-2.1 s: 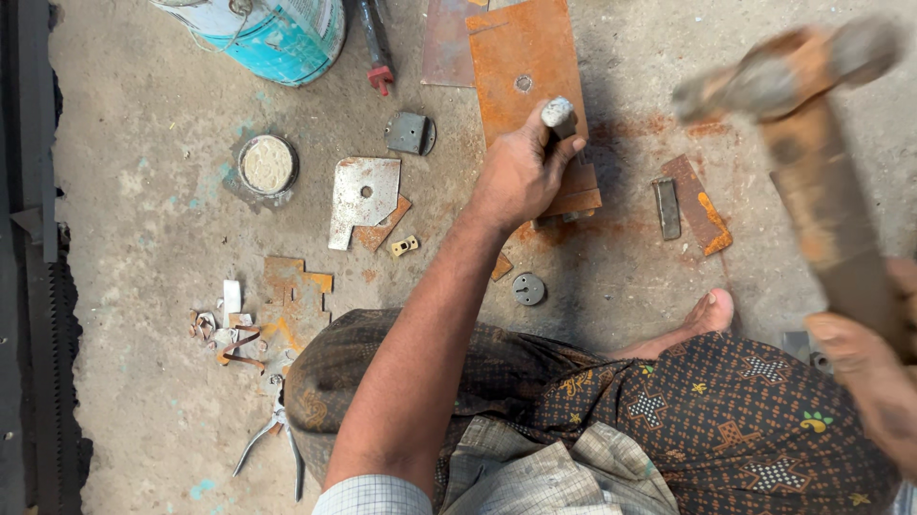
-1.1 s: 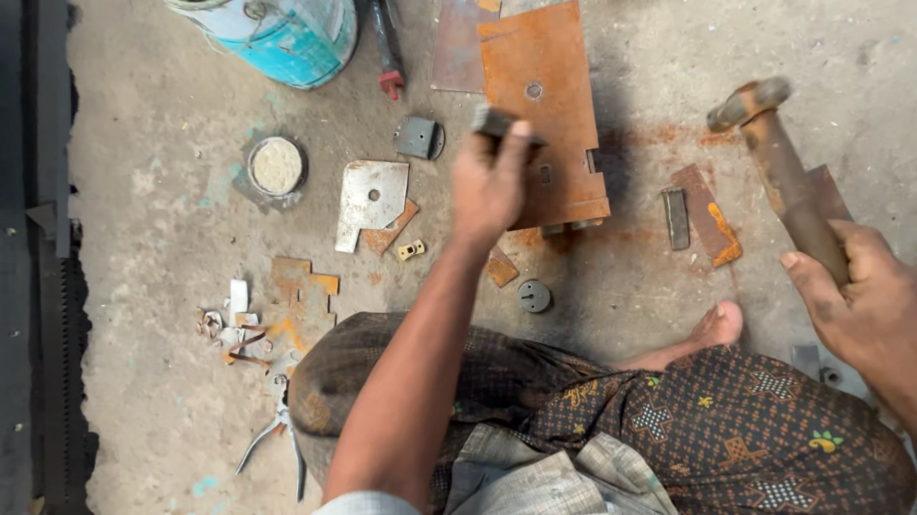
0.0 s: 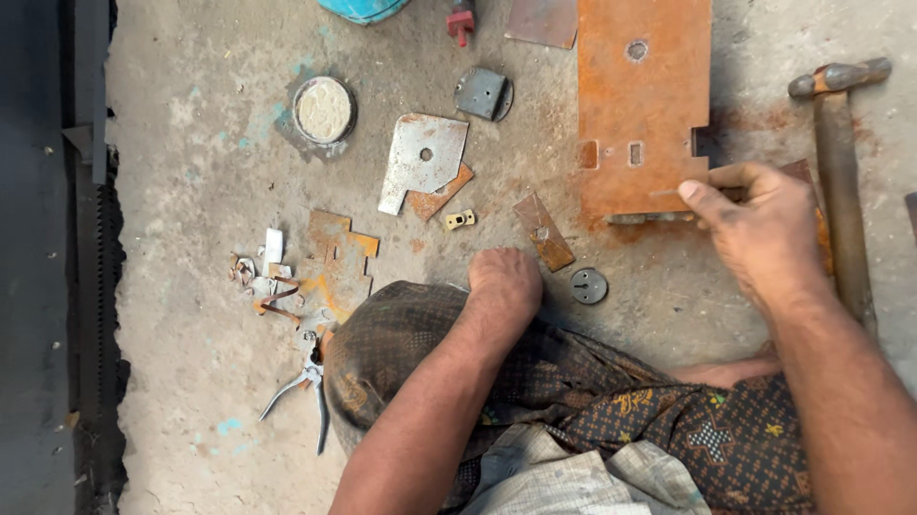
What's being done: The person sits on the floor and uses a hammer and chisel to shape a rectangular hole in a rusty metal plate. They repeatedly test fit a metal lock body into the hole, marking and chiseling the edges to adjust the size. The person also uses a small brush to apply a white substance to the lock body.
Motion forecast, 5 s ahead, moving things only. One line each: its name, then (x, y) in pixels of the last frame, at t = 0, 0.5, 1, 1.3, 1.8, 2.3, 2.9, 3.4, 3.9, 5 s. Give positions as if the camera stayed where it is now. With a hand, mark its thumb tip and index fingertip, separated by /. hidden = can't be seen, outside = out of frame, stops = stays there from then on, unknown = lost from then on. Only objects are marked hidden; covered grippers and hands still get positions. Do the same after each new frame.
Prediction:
steel chisel: (531, 278) (504, 276) stops
large rusty plate with cut-outs: (643, 93) outside outside outside hidden hidden (782, 34) (640, 100) (645, 93) (645, 82)
round metal keyhole disc: (587, 286) (587, 286) (587, 286) (540, 273) (463, 252) hidden hidden hidden hidden (459, 260)
left hand: (523, 278)/(520, 278) (460, 237)/(452, 244) (541, 302)/(522, 284) (573, 303)/(559, 269) (462, 261)/(440, 242) (469, 261)/(442, 251) (507, 273)/(476, 259) (495, 260)/(470, 237) (528, 285)/(506, 272) unknown
right hand: (686, 186)/(695, 181) outside/(912, 114) unknown

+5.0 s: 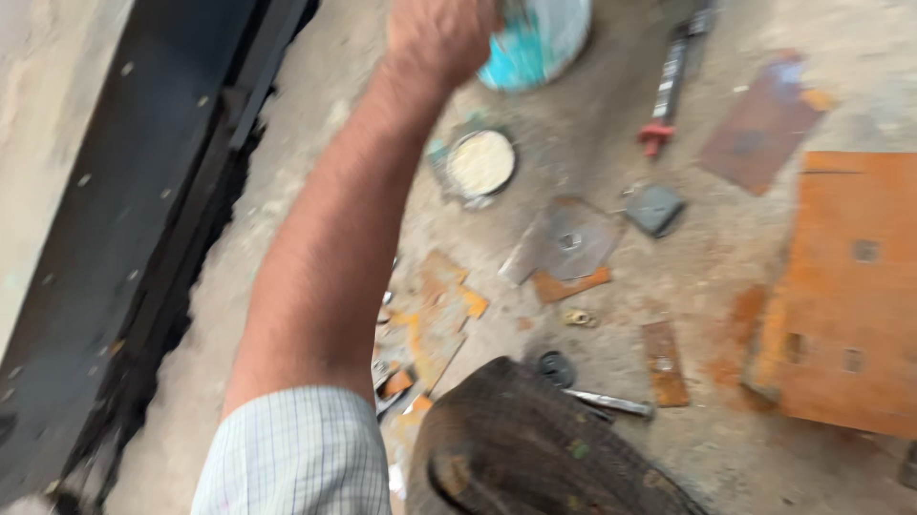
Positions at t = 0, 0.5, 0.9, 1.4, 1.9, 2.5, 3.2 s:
white and turquoise paint can: hidden (330, 1) outside stops

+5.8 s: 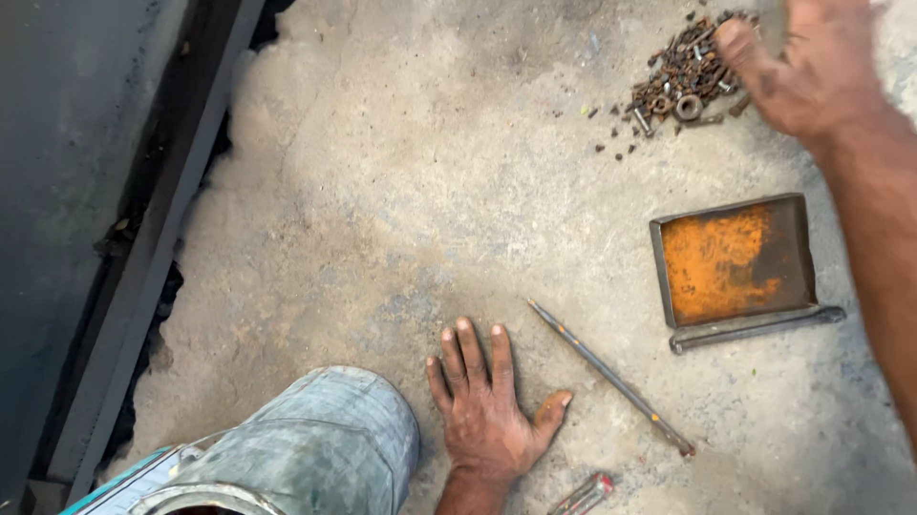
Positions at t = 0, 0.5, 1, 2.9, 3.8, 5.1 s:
bunch of rusty screws, nuts and rivets: (685, 79) (645, 106) (683, 114) (728, 286) stops
right hand: (706, 26)/outside (604, 101)/(640, 75) (683, 119)/(707, 142) (612, 173)/(590, 116) unknown

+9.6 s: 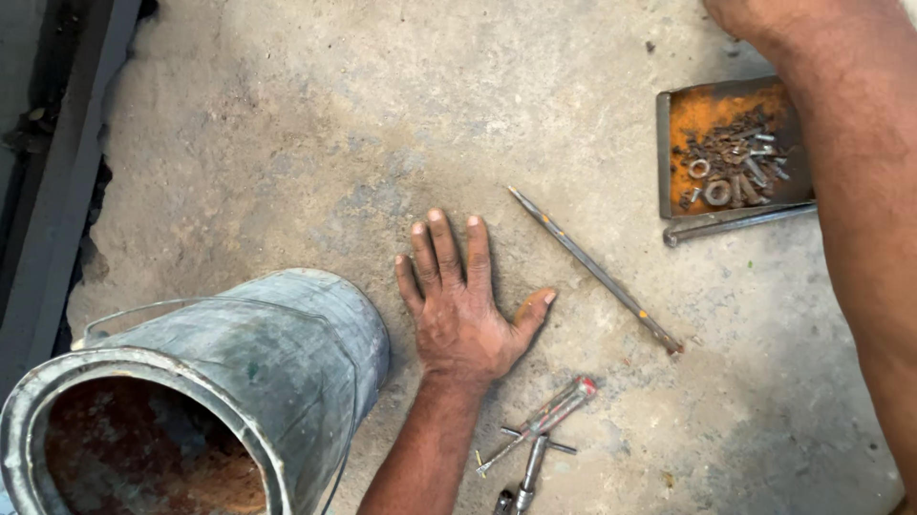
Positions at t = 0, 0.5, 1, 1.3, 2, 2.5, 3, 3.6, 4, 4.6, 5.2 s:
small rusty square metal tray: (736, 146) (736, 146) (736, 146) (736, 146) (736, 146) (736, 146) (741, 156) (697, 511) (697, 494) outside outside
bunch of rusty screws, nuts and rivets: (734, 160) (734, 160) (734, 160) (734, 160) (734, 160) (734, 160) (733, 168) (700, 506) (699, 483) outside outside
small round metal nut: (699, 169) (699, 169) (699, 169) (699, 169) (699, 169) (699, 169) (694, 177) (659, 493) hidden hidden outside
left hand: (550, 294)/(471, 219) (551, 295)/(470, 219) (551, 294)/(470, 218) (549, 296)/(469, 220) (551, 297)/(471, 222) (551, 297)/(471, 221) (544, 293)/(464, 217) (540, 282)/(459, 206) (515, 421)/(499, 347) outside outside

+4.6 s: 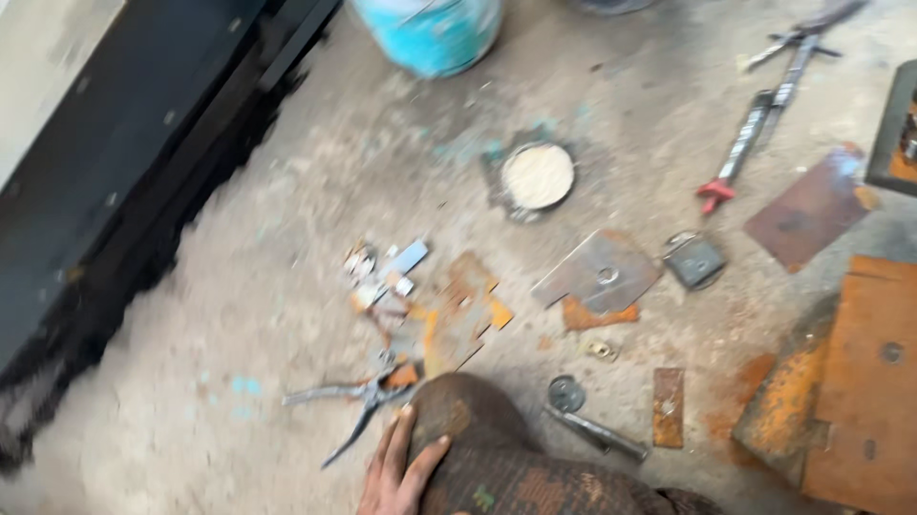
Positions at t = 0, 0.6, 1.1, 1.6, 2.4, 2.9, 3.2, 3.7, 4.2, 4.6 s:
large rusty plate with cut-outs: (874, 386) (874, 386) (874, 386) (874, 386) (874, 386) (871, 385) (861, 372) outside outside outside
small rusty square metal tray: (897, 129) (660, 441) outside (295, 449) (297, 447) (274, 476) stops
bunch of rusty screws, nuts and rivets: (817, 269) (671, 416) outside (299, 440) (298, 443) (284, 476) stops
small round metal nut: hidden (632, 391) (433, 423) (299, 443) hidden hidden hidden hidden (793, 423) (793, 423)
left hand: (456, 506)/(432, 448) outside/(417, 493) outside (283, 448)/(293, 424) (292, 467)/(281, 450) (260, 454)/(248, 445) (410, 497)/(409, 472) (769, 438)/(782, 417) (567, 441)/(559, 421) (555, 427)/(538, 420)
right hand: (854, 202)/(845, 219) (742, 436)/(740, 437) outside (620, 487)/(634, 477) outside (901, 487)/(908, 473) (887, 453)/(894, 445) outside outside outside

